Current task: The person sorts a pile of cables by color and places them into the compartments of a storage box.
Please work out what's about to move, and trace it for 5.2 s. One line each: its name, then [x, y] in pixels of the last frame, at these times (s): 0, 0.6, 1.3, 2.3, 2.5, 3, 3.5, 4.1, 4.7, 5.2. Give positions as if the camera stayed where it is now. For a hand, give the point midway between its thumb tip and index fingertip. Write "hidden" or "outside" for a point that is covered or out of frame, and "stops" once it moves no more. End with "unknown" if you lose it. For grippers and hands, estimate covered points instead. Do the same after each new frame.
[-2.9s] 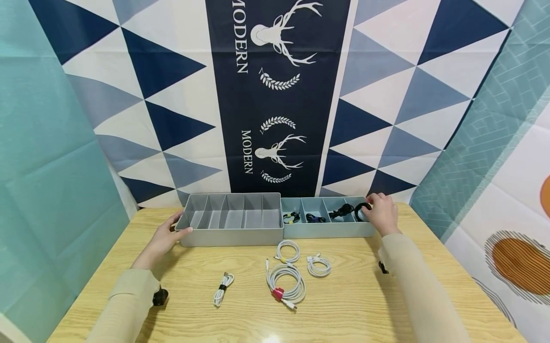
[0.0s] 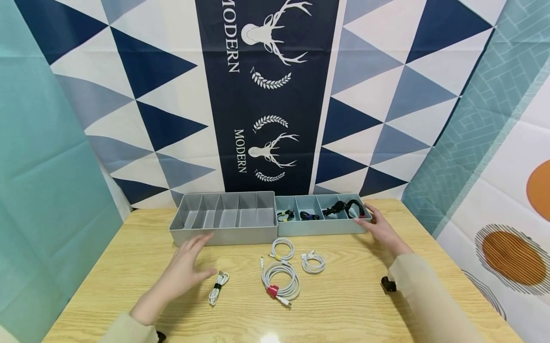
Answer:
white cable with black strap: [218, 287] [218, 287] [218, 287] [224, 287] [226, 287] [226, 289] [227, 288] [230, 286] [229, 279] [230, 268]
left hand: [223, 251] [223, 267] [231, 273] [229, 283] [227, 286] [224, 290] [224, 288] [227, 281] [229, 273] [230, 260]

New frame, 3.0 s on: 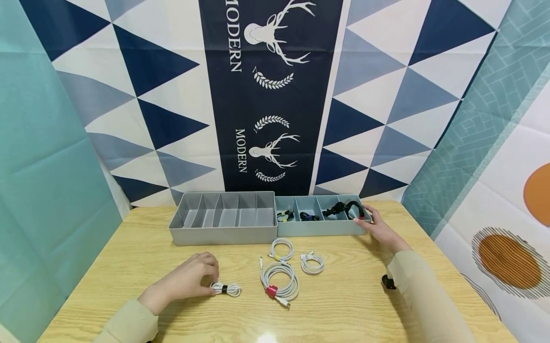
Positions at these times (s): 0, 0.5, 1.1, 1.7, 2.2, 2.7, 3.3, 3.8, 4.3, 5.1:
white cable with black strap: [225, 289] [226, 288] [230, 286] [229, 279] [230, 268] [233, 256] [235, 240] [241, 228] [247, 218] [255, 206]
left hand: [223, 289] [223, 288] [226, 281] [228, 272] [230, 260] [234, 248] [237, 232] [242, 222] [248, 211] [256, 201]

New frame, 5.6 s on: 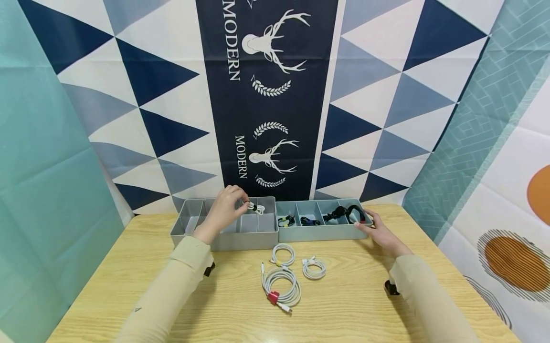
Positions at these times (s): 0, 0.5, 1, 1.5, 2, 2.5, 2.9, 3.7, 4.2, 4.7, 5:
white cable with black strap: [255, 208] [259, 210] [263, 216] [264, 220] [265, 221] [264, 223] [264, 224] stops
left hand: [256, 203] [262, 206] [268, 210] [270, 212] [271, 214] [271, 215] [271, 215] [271, 213] [271, 212] [271, 214] [271, 217]

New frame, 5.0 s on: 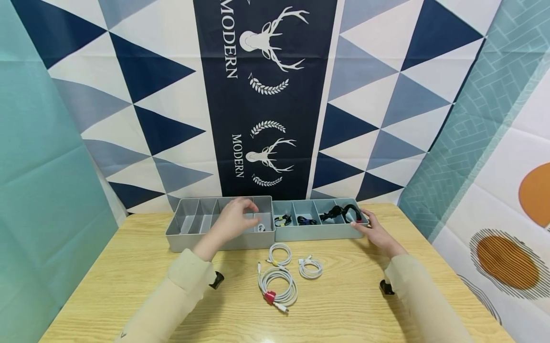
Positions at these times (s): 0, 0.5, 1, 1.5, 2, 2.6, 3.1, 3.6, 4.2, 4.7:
left hand: [268, 217] [268, 224] [271, 238] [275, 253] [277, 271] [277, 285] [278, 297] stops

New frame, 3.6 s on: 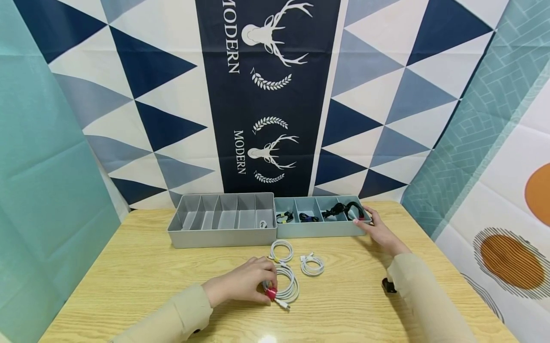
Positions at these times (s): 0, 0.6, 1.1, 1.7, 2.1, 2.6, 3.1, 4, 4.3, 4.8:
coiled white cable with red strap: [280, 284] [280, 285] [280, 287] [275, 287] [271, 285] [265, 276] [260, 261] [257, 236] [254, 228] [255, 215]
left hand: [282, 297] [280, 298] [280, 296] [275, 291] [272, 284] [269, 275] [264, 260] [260, 236] [259, 228] [259, 215]

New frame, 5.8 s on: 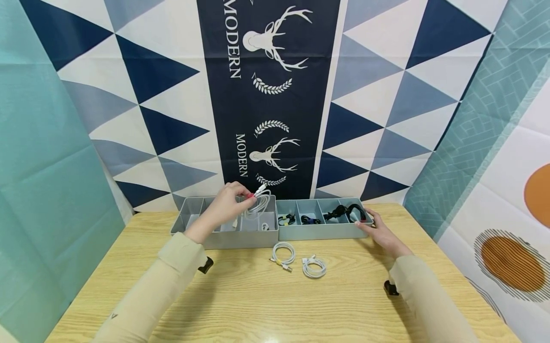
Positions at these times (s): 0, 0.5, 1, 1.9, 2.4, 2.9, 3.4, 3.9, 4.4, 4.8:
coiled white cable with red strap: [255, 204] [254, 200] [251, 203] [244, 211] [243, 215] [243, 215] [246, 215] stops
left hand: [262, 201] [261, 197] [258, 198] [253, 204] [253, 209] [252, 211] [254, 212] [254, 210] [251, 208] [251, 206]

